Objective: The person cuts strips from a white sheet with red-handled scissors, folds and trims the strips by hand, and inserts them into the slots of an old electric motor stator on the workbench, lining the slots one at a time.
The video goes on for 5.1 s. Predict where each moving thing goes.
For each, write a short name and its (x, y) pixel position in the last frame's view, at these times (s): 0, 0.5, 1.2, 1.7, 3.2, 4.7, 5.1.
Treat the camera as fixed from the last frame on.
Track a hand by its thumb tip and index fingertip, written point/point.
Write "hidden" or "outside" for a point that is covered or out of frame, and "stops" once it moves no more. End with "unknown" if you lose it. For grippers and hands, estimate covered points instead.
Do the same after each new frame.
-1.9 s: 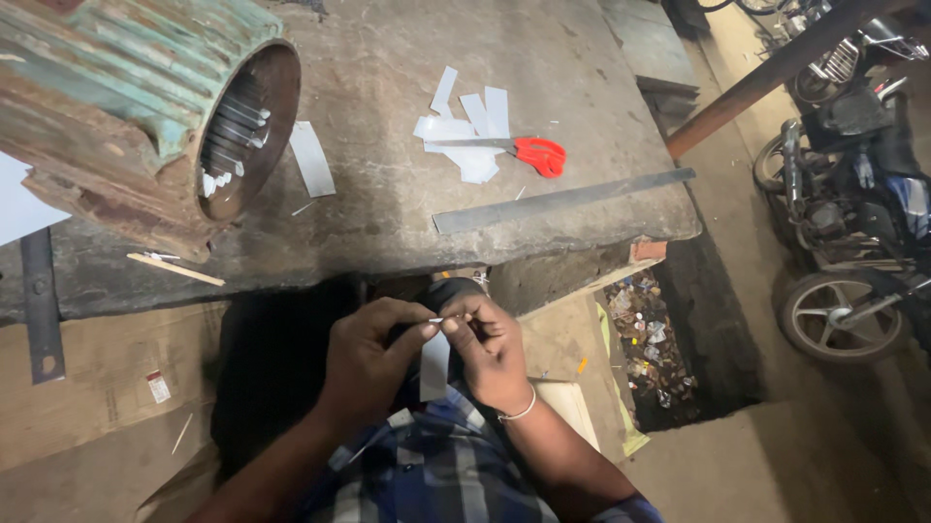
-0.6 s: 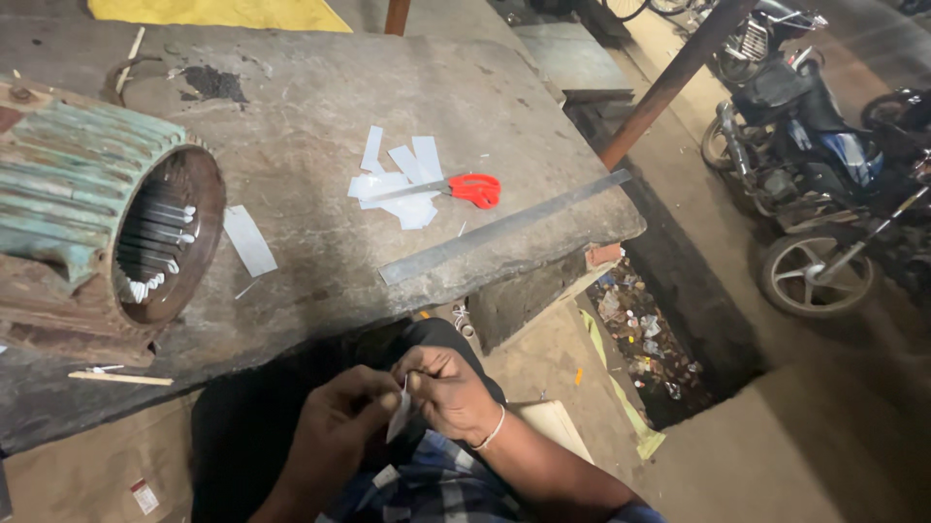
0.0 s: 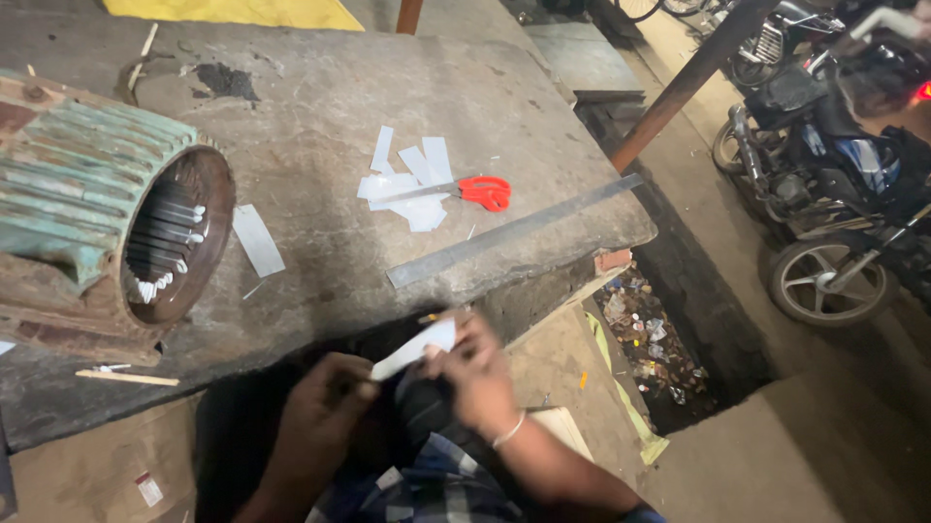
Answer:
white insulation strip: (415, 350) (395, 427) (409, 427) (405, 422) (381, 329) (365, 275) (391, 272)
left hand: (374, 387)/(372, 379) (390, 395)/(386, 378) (388, 390)/(390, 377) (391, 387)/(386, 373) (370, 359)/(378, 350) (399, 310)/(408, 276) (419, 307)/(422, 271)
right hand: (427, 348)/(436, 329) (410, 393)/(408, 387) (414, 385)/(405, 374) (411, 377)/(406, 378) (420, 312)/(414, 277) (422, 251)/(412, 234) (435, 256)/(424, 240)

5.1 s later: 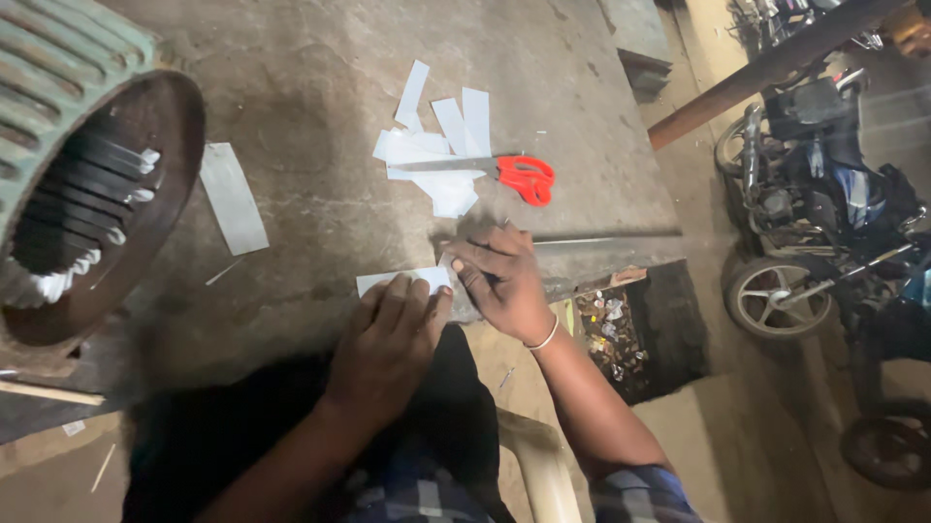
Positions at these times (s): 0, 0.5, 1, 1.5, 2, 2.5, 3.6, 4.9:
steel ruler: (564, 241) (582, 240) (594, 244) (584, 254) (571, 245) (573, 239) (528, 235) (528, 235)
white insulation strip: (403, 280) (402, 281) (403, 305) (396, 296) (396, 292) (390, 290) (300, 431) (158, 220)
left hand: (430, 330)/(441, 287) (425, 327)/(422, 278) (378, 354)/(388, 337) (437, 356)/(440, 304) (418, 340)/(435, 299) (413, 340)/(415, 298) (262, 460)/(246, 421) (210, 444)/(210, 404)
right hand: (459, 267)/(450, 247) (466, 296)/(453, 279) (478, 266)/(472, 246) (456, 294)/(447, 275) (442, 270)/(435, 252) (456, 309)/(443, 291) (288, 456)/(272, 414) (131, 224)/(124, 208)

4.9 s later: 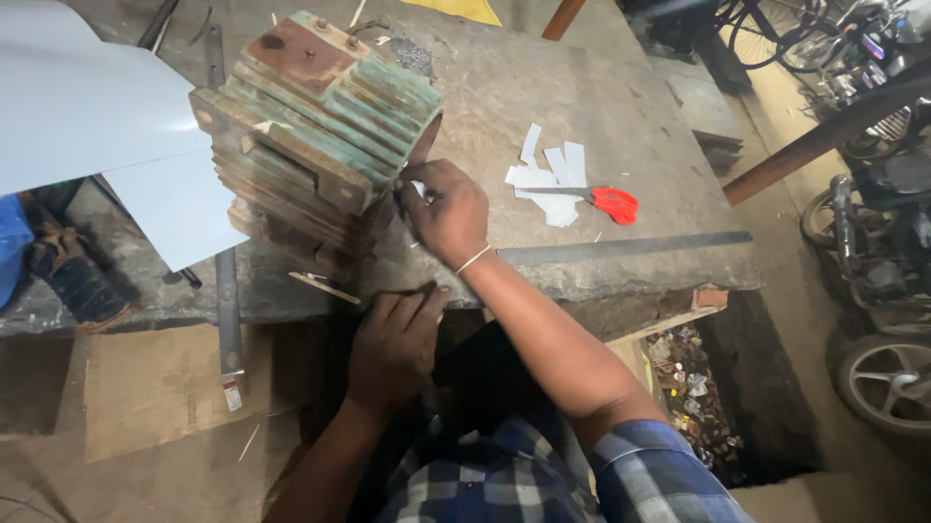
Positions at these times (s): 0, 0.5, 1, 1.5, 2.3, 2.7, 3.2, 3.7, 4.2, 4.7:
white insulation strip: (417, 189) (400, 180) (409, 184) (404, 180) hidden hidden hidden hidden hidden hidden
white insulation strip: hidden hidden hidden hidden hidden (568, 206) (568, 206) (557, 211) (498, 339) (507, 340)
left hand: (438, 316)/(443, 288) (434, 313)/(444, 287) (436, 317)/(444, 288) (437, 318)/(445, 288) (436, 324)/(443, 295) (441, 324)/(451, 298) (440, 327)/(454, 298) (441, 327)/(454, 300) (490, 353)/(489, 318) (507, 339)/(510, 329)
right hand: (405, 190)/(404, 180) (405, 199)/(410, 179) (415, 209)/(416, 195) (414, 184)/(413, 167) (605, 158)/(601, 151) (556, 249)/(556, 228) (542, 242)/(572, 204) (528, 262)/(542, 219) (494, 332)/(497, 311) (614, 216)/(611, 200)

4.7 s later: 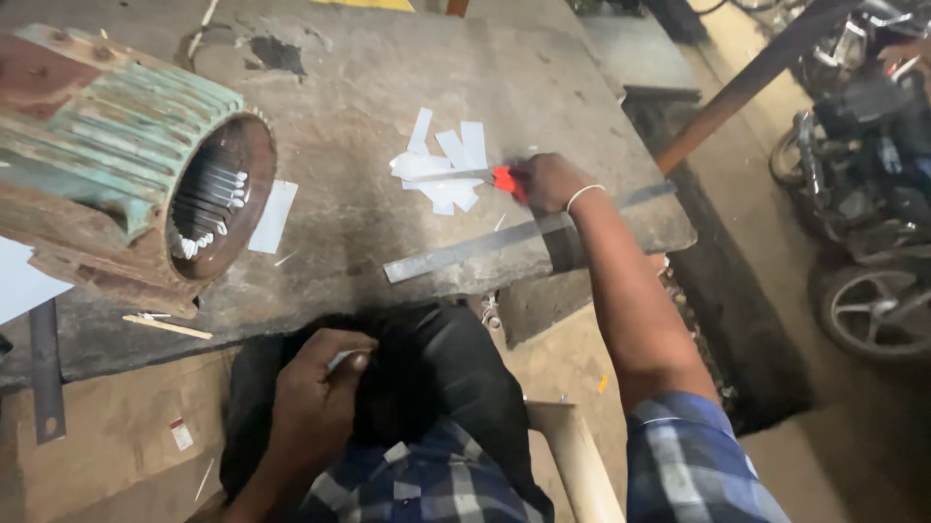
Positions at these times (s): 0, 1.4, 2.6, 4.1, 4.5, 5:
red-handled scissors: (495, 176) (480, 404) (479, 403) (466, 176) stops
white insulation strip: (343, 359) (435, 344) (436, 366) (382, 417) (389, 421) (385, 427)
left hand: (364, 353)/(368, 341) (449, 341)/(432, 297) (450, 363)/(436, 323) (373, 378)/(378, 365) (379, 383)/(380, 371) (377, 387)/(376, 374)
right hand: (516, 194)/(512, 176) (478, 446)/(479, 443) (479, 448)/(475, 436) (404, 377)/(399, 362) (396, 382)/(396, 375) (401, 377)/(395, 371)

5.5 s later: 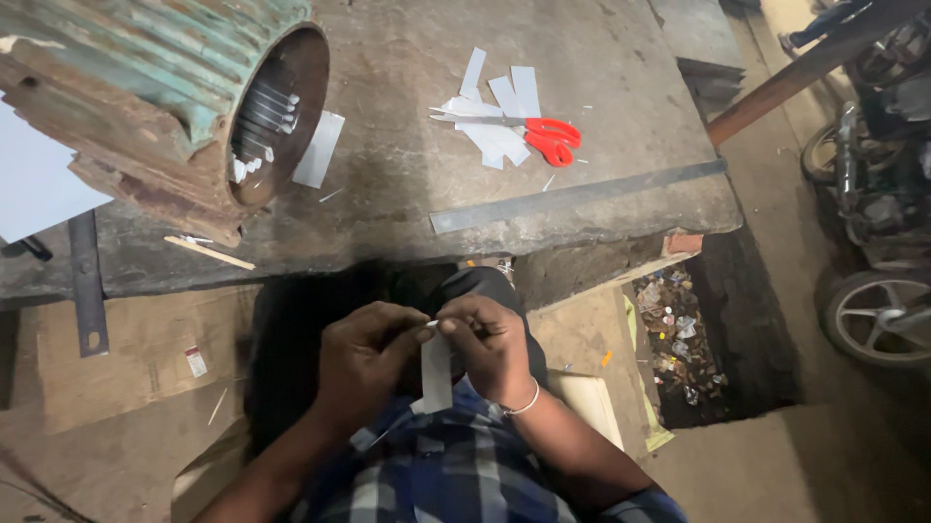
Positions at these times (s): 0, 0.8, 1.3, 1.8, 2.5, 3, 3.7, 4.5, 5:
white insulation strip: (436, 369) (422, 365) (423, 369) (482, 324) (437, 379) (439, 376) (424, 356) (435, 342) (452, 345)
left hand: (424, 331)/(420, 322) (423, 342)/(426, 337) (414, 363)/(414, 356) (385, 331)/(390, 322) (423, 342)/(423, 324) (429, 337)/(431, 321) (427, 330)/(425, 322) (432, 340)/(428, 330) (439, 359)/(441, 354)
right hand: (445, 323)/(441, 323) (443, 331)/(440, 330) (437, 349)/(436, 348) (486, 299)/(498, 278) (444, 343)/(444, 336) (450, 332)/(445, 323) (448, 328)/(446, 325) (451, 331)/(450, 331) (454, 346)/(452, 345)

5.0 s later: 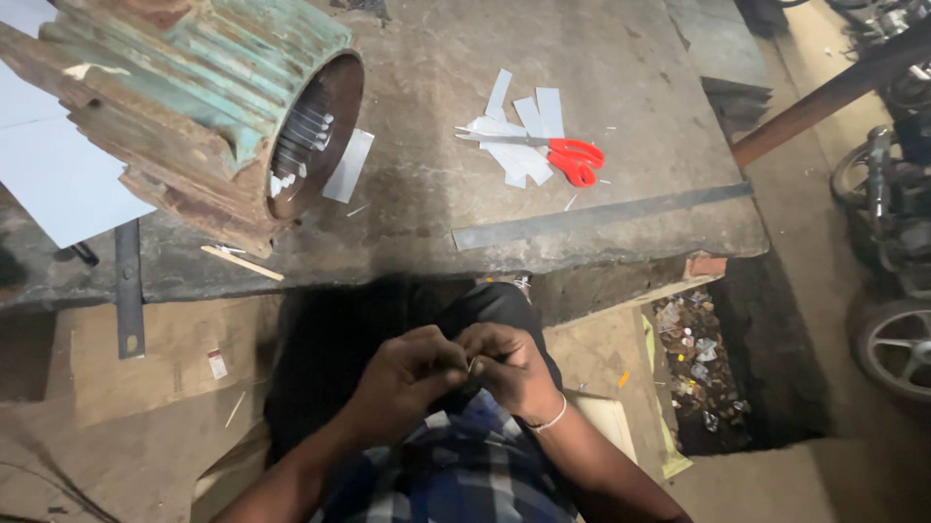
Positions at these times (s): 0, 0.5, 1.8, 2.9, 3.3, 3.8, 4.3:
steel ruler: (605, 215) (605, 215) (655, 189) (655, 209) (675, 210) (672, 211) (646, 201)
white insulation strip: (471, 365) (450, 356) (488, 225) (487, 225) (512, 243) (484, 232) (482, 231)
left hand: (458, 379)/(460, 373) (446, 348)/(446, 340) (515, 275)/(522, 232) (507, 263)/(507, 224) (500, 281)/(516, 257) (521, 288)/(517, 246) (500, 272)/(515, 239)
right hand: (473, 366)/(470, 364) (482, 355)/(475, 333) (545, 211)/(544, 195) (533, 243)/(527, 220) (557, 221)/(559, 200) (544, 224)/(541, 207) (521, 224)/(517, 206)

